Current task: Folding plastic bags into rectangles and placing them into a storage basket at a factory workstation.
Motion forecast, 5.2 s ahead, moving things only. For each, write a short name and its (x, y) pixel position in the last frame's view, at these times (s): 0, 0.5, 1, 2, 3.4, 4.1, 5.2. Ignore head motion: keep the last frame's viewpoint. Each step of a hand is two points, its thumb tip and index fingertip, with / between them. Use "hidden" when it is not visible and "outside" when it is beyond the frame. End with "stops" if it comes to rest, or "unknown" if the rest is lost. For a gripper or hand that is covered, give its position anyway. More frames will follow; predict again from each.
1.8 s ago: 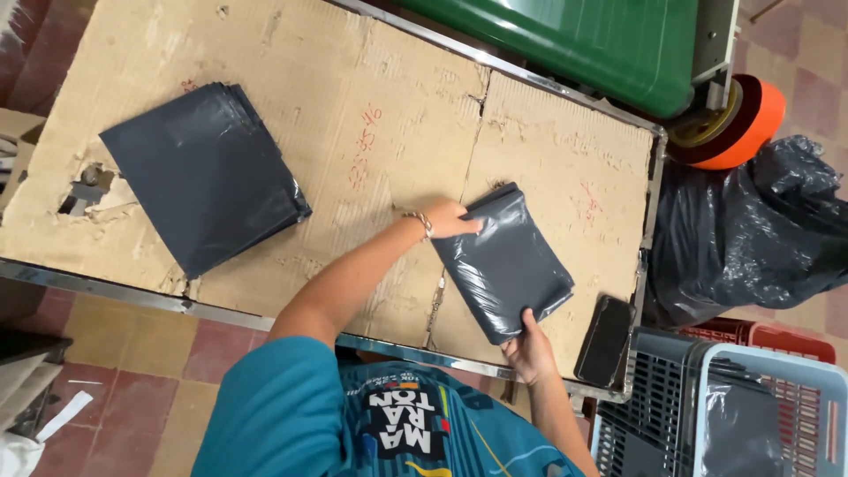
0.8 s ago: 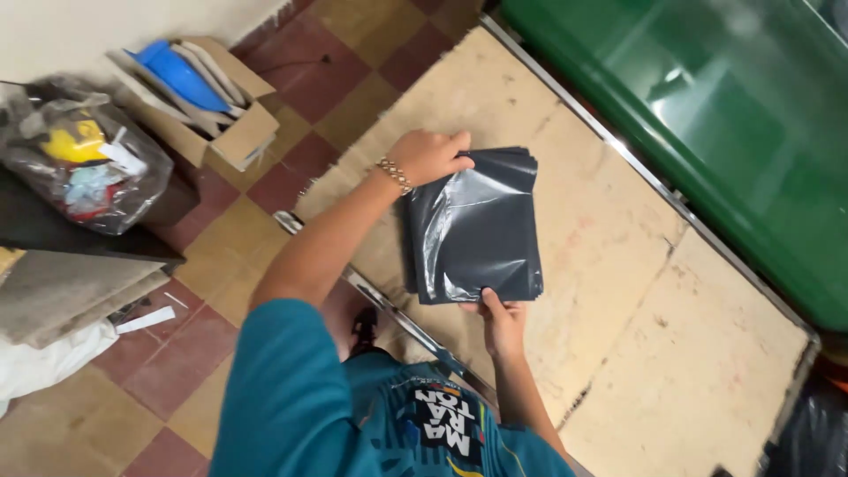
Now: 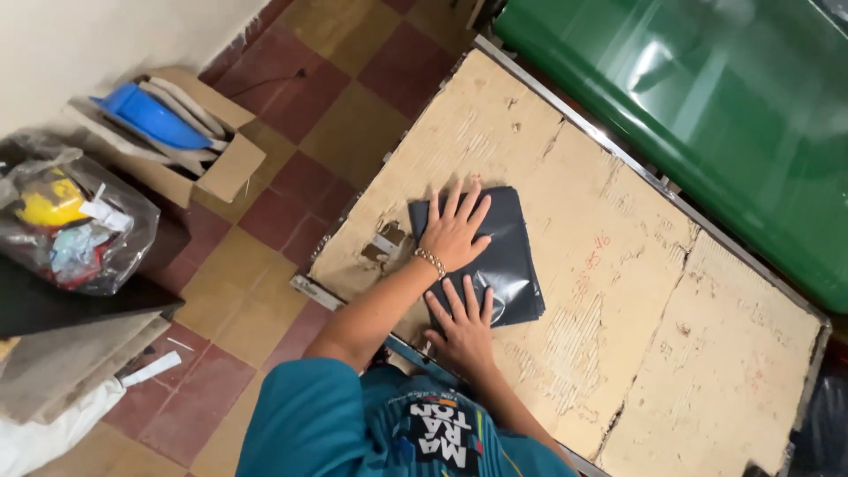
folded black plastic bag bundle: (488, 257) (483, 268) outside outside hidden hidden hidden
left hand: (486, 239)/(488, 197) (499, 225)/(490, 201) (715, 444)/(733, 430) outside (490, 349)/(489, 351) (515, 279)/(504, 284) (581, 175)/(571, 182)
right hand: (423, 331)/(426, 294) (469, 312)/(492, 277) outside/(695, 441) outside (600, 370)/(632, 367) (607, 378)/(633, 372) (701, 304)/(697, 299)

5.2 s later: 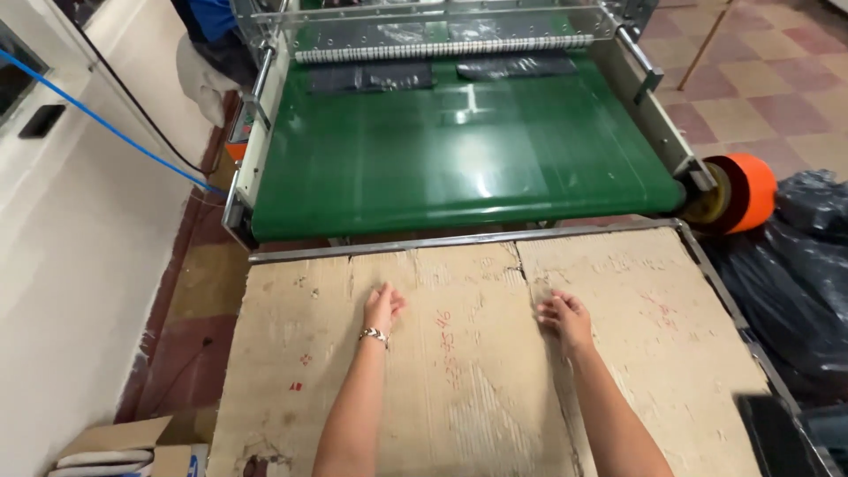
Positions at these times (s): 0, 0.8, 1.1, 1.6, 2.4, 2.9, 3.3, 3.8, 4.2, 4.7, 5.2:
black plastic bag bundle: (371, 73) (383, 158) (343, 271) outside (358, 374) (362, 366) (367, 359) (378, 341) (392, 393) (379, 427) (392, 470)
black plastic bag bundle: (517, 64) (553, 145) (589, 252) (596, 271) stops
left hand: (389, 282)/(392, 289) (348, 250)/(362, 256) (338, 389)/(341, 384) outside (294, 464)/(284, 475) (293, 469)/(281, 471) (351, 428)/(314, 410) (426, 379)/(412, 350) (283, 333)/(338, 337) (297, 429)/(272, 419) outside
right hand: (554, 298)/(552, 294) (566, 230)/(556, 241) (591, 416)/(587, 428) outside (492, 413)/(506, 386) (490, 410)/(504, 383) (481, 355)/(500, 333) (421, 263)/(436, 259) (450, 360)/(455, 353) (507, 448)/(485, 420) outside

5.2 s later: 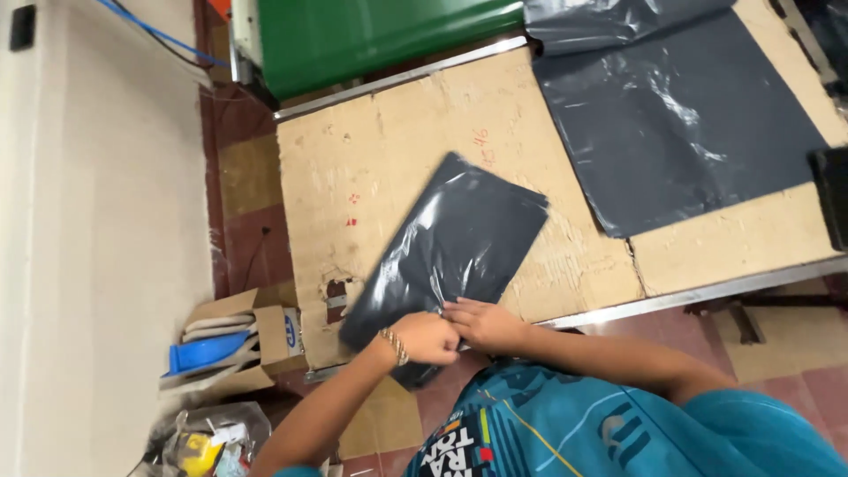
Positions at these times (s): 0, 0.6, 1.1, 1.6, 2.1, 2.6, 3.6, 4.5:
black plastic bag bundle: (447, 262) (464, 240) (423, 250) stops
black plastic bag bundle: (662, 86) (662, 86) (627, 61) (653, 50) (700, 50) (724, 208) (620, 166) (618, 214)
left hand: (455, 349)/(443, 348) (408, 247)/(398, 250) (575, 243)/(563, 207) (685, 246)/(652, 204) (624, 219)/(631, 201) unknown
right hand: (457, 335)/(443, 319) (517, 256)/(508, 266) (749, 131)/(790, 119) (761, 101)/(777, 99) outside outside (682, 83)/(704, 74) (740, 251)/(727, 230)

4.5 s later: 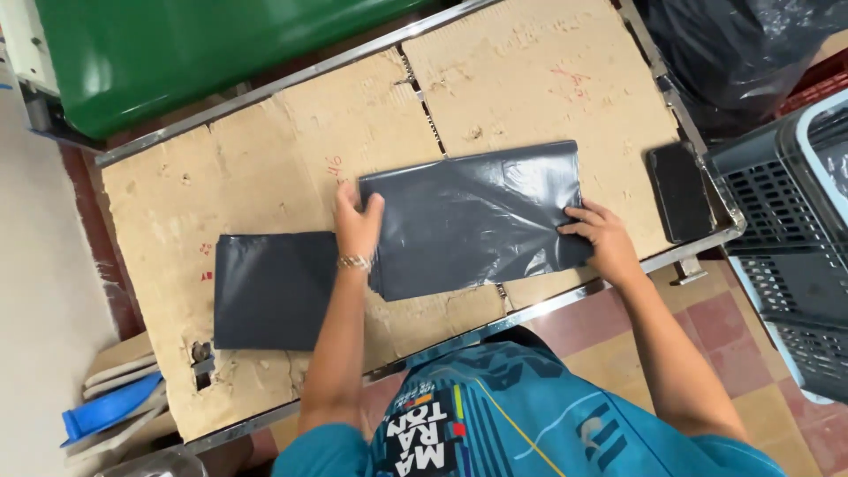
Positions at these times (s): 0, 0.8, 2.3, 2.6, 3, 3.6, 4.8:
black plastic bag bundle: (474, 220) (527, 218) (281, 292) (269, 301) (264, 295) (302, 313) outside
left hand: (384, 199)/(362, 193) (478, 167)/(492, 210) (207, 302)/(192, 307) (222, 305)/(179, 302) (263, 300)/(216, 283) (265, 284)/(250, 268) outside
right hand: (577, 248)/(563, 231) (554, 280)/(545, 287) (307, 292)/(312, 278) (298, 328)/(291, 292) (286, 378)/(262, 334) (302, 320)/(303, 249) outside

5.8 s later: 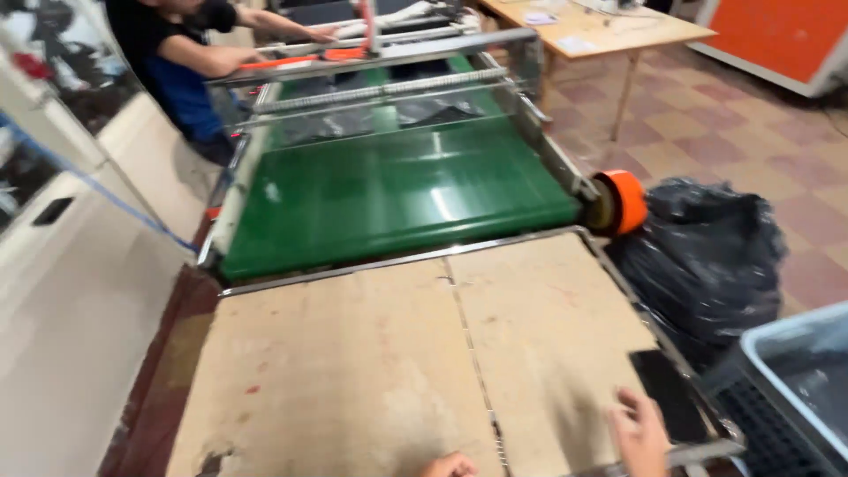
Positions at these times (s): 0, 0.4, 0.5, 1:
left hand: (474, 474)/(474, 471) (335, 449)/(337, 450) (321, 424)/(325, 425) (318, 401)/(317, 406)
right hand: (614, 410)/(623, 390) (466, 400)/(487, 376) (465, 401)/(487, 376) (467, 393)/(493, 372)

